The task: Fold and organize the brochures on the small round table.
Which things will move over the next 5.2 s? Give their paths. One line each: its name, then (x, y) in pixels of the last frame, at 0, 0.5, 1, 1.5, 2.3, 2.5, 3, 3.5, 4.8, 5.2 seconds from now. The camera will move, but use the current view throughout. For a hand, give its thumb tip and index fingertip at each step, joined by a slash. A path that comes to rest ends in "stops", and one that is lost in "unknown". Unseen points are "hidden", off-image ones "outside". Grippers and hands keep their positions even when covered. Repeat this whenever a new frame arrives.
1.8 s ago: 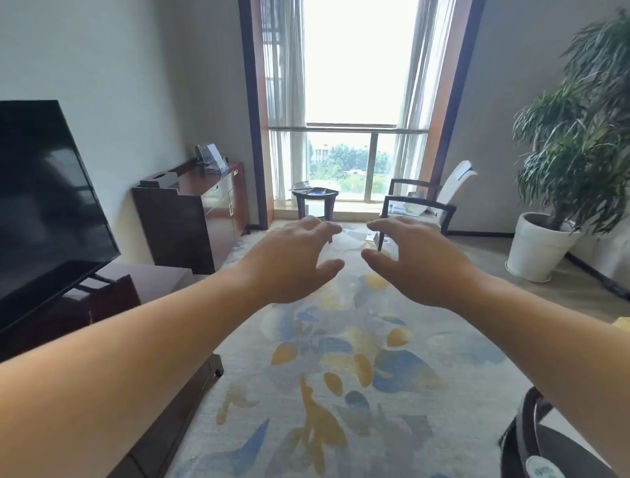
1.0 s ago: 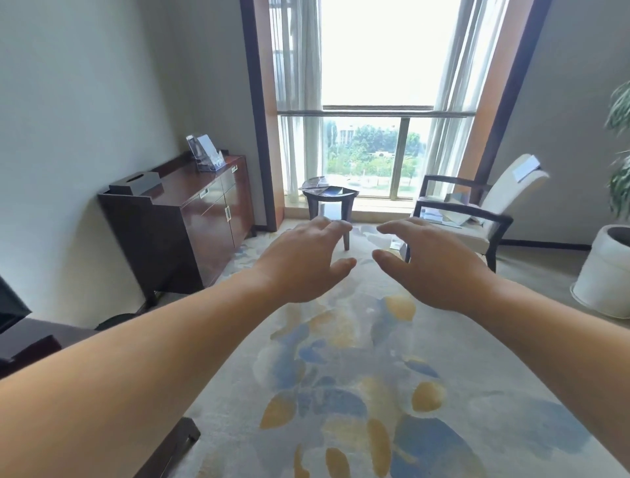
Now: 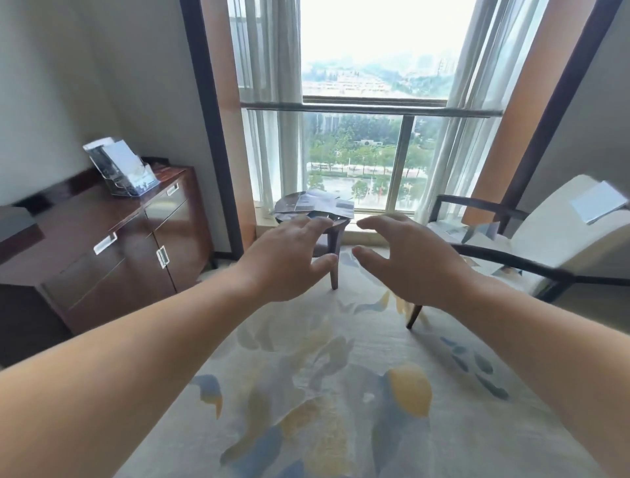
brochure with brown wine jar cover: (317, 206) (317, 206) (317, 206) (317, 206) (317, 206) (317, 206) (317, 206) (317, 210) (309, 201) (327, 197)
left hand: (334, 252)/(332, 215) (326, 177)/(322, 161) (314, 148)/(313, 138) (324, 148)/(322, 142) (327, 165)/(327, 163) (329, 176)/(328, 175) (333, 199)/(331, 199) (321, 201)/(319, 201) (327, 189)/(329, 191) (323, 178)/(324, 180)
right hand: (354, 243)/(357, 218) (335, 171)/(334, 163) (320, 146)/(323, 141) (328, 145)/(329, 142) (330, 163)/(332, 164) (334, 175)/(335, 177) (339, 194)/(340, 196) (327, 197)/(329, 198) (323, 191)/(323, 192) (332, 185)/(330, 187)

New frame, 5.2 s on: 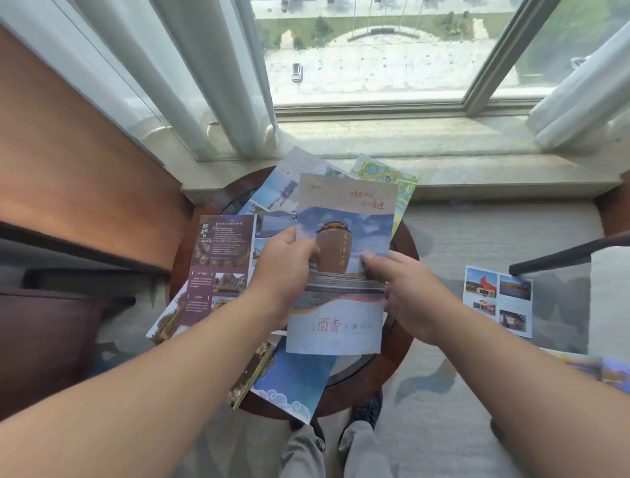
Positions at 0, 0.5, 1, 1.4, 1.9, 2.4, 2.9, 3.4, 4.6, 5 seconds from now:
brochure with brown wine jar cover: (340, 264) (313, 217) (310, 232) (349, 251) (410, 296) (402, 317) (396, 308) (375, 304) (376, 364) (376, 364)
brochure with red gate and statues cover: (276, 197) (276, 197) (276, 197) (276, 197) (276, 197) (276, 197) (276, 197) (274, 249) (240, 250) (250, 258)
left hand: (315, 251)/(323, 251) (300, 191)/(301, 179) (284, 195)/(285, 174) (304, 219)/(324, 191) (355, 267)/(357, 245) (363, 300)/(359, 273) (373, 328)/(385, 288) (319, 288)/(320, 255) (303, 288)/(318, 277) (296, 310)/(316, 293)
right hand: (362, 256)/(352, 255) (365, 202)/(347, 177) (380, 220)/(365, 204) (391, 217)/(392, 182) (430, 257)/(434, 232) (427, 306)/(429, 295) (379, 334)/(385, 276) (367, 315)/(378, 266) (355, 232)/(388, 212) (404, 241)/(407, 241)

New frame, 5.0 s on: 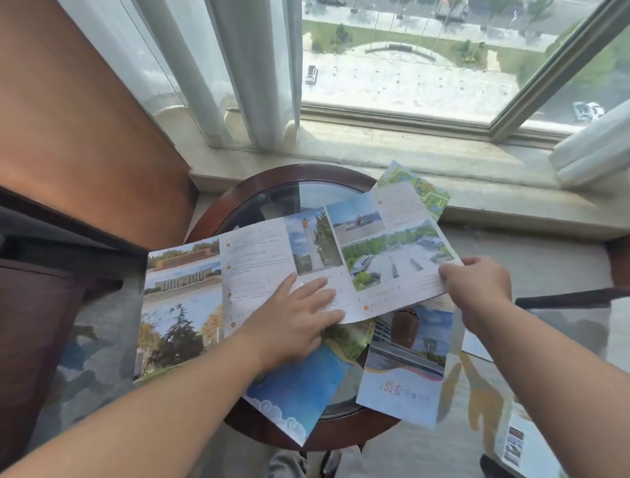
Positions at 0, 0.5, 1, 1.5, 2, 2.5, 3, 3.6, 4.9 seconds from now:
brochure with red gate and statues cover: (293, 268) (277, 284) (348, 276) (334, 238) (350, 211) (353, 205) (414, 275) (400, 348) (392, 352)
left hand: (318, 328)/(340, 310) (370, 248)/(370, 255) (334, 275)/(349, 264) (296, 199)/(306, 179) (318, 118)/(333, 120) (339, 100)/(305, 89) (404, 257)/(430, 216) (400, 327)/(388, 307) (384, 326)/(372, 288)
right hand: (444, 266)/(446, 266) (357, 326)/(360, 311) (387, 279)/(376, 278) (395, 240)/(388, 226) (429, 177)/(415, 138) (467, 178)/(439, 138) (517, 253)/(507, 241) (445, 347)/(450, 339) (414, 343)/(431, 351)

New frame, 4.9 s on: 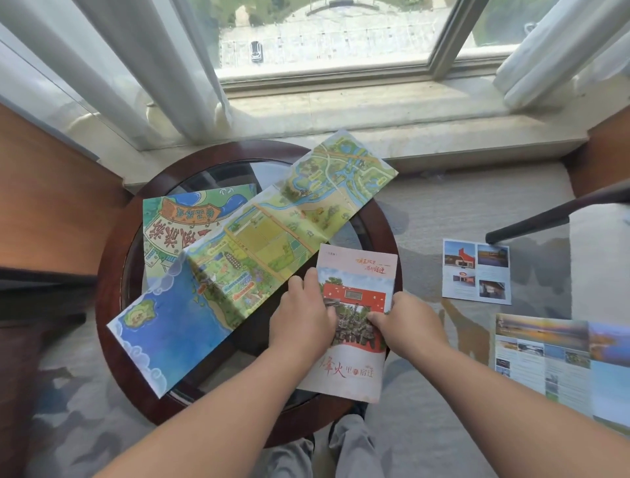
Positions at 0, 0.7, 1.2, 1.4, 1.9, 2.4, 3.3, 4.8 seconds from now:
blue and green illustrated fold-out map: (254, 256) (254, 256) (254, 256) (254, 256) (254, 256) (251, 246) (270, 232) (271, 218)
left hand: (332, 301)/(313, 264) (370, 316)/(354, 272) (385, 383)/(358, 317) (376, 381)/(351, 316) (307, 338)/(300, 292) (222, 308)/(211, 256) (281, 281)/(274, 238) (272, 224)/(249, 186)
right hand: (367, 310)/(384, 314) (371, 315)/(371, 253) (372, 323)/(371, 260) (371, 341)/(371, 265) (369, 326)/(368, 263) (281, 287)/(283, 228) (338, 254)/(332, 212) (274, 216)/(280, 178)

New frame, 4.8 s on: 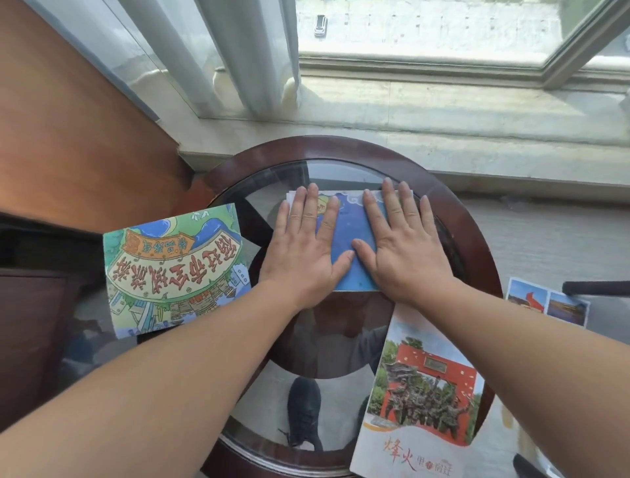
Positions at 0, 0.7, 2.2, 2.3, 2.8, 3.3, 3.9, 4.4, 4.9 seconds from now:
blue and green illustrated fold-out map: (352, 239) (343, 232) (378, 229) (379, 231) (428, 246) (421, 259) (349, 300) (368, 287) (325, 337)
green cartoon map sleeve with Chinese title: (177, 269) (153, 293) (221, 305) (224, 304) (219, 281) (215, 292) (225, 291) (274, 301) (297, 286)
left hand: (351, 246)/(330, 193) (255, 290)/(218, 239) (284, 292)/(239, 246) (313, 282)/(256, 231) (299, 302)/(296, 241) (267, 270)/(267, 260) (231, 271)/(244, 292) (313, 314)/(322, 304) (293, 265)/(248, 224)
right hand: (355, 237)/(368, 190) (335, 250)/(363, 196) (411, 221)/(433, 201) (415, 220)/(432, 199) (473, 236)/(491, 208) (467, 248)/(490, 223) (399, 289)/(401, 264) (372, 275)/(364, 255) (368, 273)/(357, 266)

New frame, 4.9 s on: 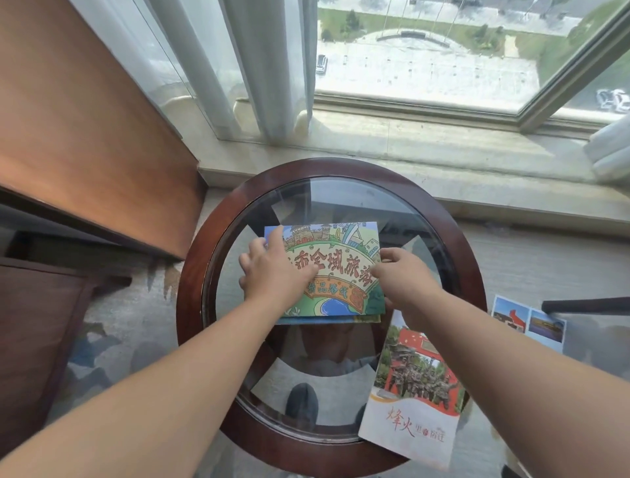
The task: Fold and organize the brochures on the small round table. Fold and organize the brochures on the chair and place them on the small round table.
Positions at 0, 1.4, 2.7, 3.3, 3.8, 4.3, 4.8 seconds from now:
brochure with red gate and statues cover: (416, 382) (416, 382) (416, 382) (416, 382) (421, 364) (430, 360) (498, 379)
green cartoon map sleeve with Chinese title: (324, 270) (313, 275) (306, 272) (297, 266) stops
left hand: (314, 259)/(277, 225) (283, 264)/(253, 243) (301, 288)/(282, 242) (302, 282)/(304, 243) (409, 388)/(399, 342) (427, 375)/(419, 335) outside
right hand: (376, 267)/(369, 260) (343, 285)/(368, 228) (305, 280)/(316, 236) (353, 285)/(369, 242) (421, 371)/(449, 343) (468, 365)/(481, 339) outside

